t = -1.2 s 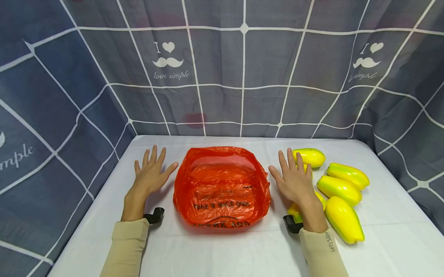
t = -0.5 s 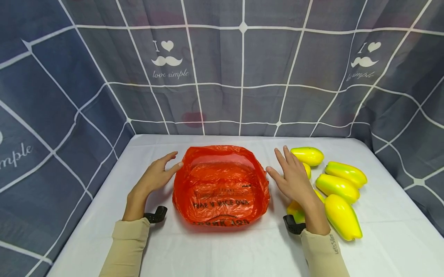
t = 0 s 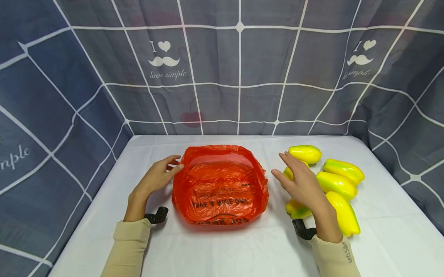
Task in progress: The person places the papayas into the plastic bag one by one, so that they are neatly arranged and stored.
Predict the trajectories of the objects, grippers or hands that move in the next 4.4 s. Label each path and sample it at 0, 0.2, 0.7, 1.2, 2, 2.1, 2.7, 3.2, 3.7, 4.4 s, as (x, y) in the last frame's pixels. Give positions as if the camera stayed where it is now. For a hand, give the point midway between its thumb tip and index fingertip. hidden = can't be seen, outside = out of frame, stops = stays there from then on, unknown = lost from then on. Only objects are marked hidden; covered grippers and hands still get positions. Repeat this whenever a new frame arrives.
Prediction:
yellow-green papaya: (301, 207) (301, 207) (301, 207) (304, 204) (303, 203) (302, 203) (301, 202) (290, 185) (261, 175) (216, 166)
right hand: (276, 163) (284, 167) (294, 185) (297, 203) (297, 203) (296, 203) (296, 202) (287, 187) (258, 177) (211, 167)

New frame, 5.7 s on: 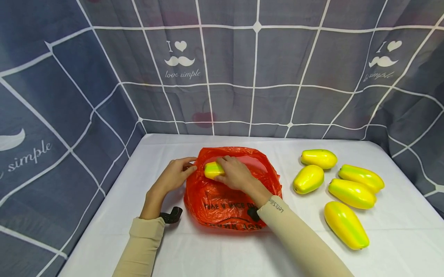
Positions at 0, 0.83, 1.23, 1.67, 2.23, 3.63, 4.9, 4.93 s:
right hand: (213, 171) (211, 172) (212, 171) (227, 175) (261, 186) (335, 212) (335, 217) (336, 217)

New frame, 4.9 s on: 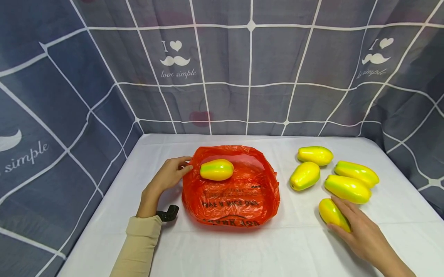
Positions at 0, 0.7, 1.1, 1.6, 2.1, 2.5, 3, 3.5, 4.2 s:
yellow-green papaya: (337, 218) (337, 216) (338, 217) (334, 214) (322, 208) (306, 209) (289, 199) (262, 189) (222, 181)
right hand: (331, 213) (335, 215) (337, 216) (333, 213) (321, 207) (307, 212) (285, 201) (259, 194) (218, 185)

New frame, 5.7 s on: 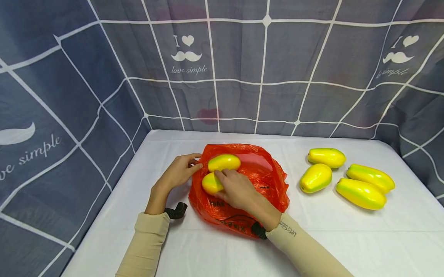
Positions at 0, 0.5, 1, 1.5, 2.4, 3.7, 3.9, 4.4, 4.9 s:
right hand: (212, 185) (212, 184) (223, 184) (254, 179) (308, 171) (312, 174) (312, 174) (312, 174) (315, 167)

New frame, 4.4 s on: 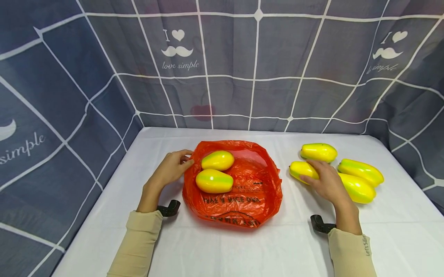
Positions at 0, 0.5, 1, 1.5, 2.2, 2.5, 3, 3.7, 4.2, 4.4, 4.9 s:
yellow-green papaya: (305, 172) (307, 166) (303, 162) (289, 162) (256, 172) (234, 185) (210, 194) (209, 199) stops
right hand: (305, 170) (307, 163) (304, 160) (289, 159) (256, 173) (232, 185) (207, 195) (204, 201) stops

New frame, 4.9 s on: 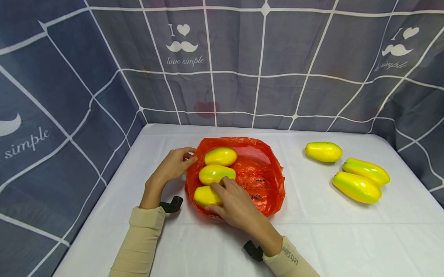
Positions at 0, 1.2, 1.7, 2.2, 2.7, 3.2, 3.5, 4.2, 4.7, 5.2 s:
right hand: (206, 201) (208, 197) (221, 185) (236, 177) (253, 179) (287, 179) (312, 181) (358, 183) (357, 184) (353, 187)

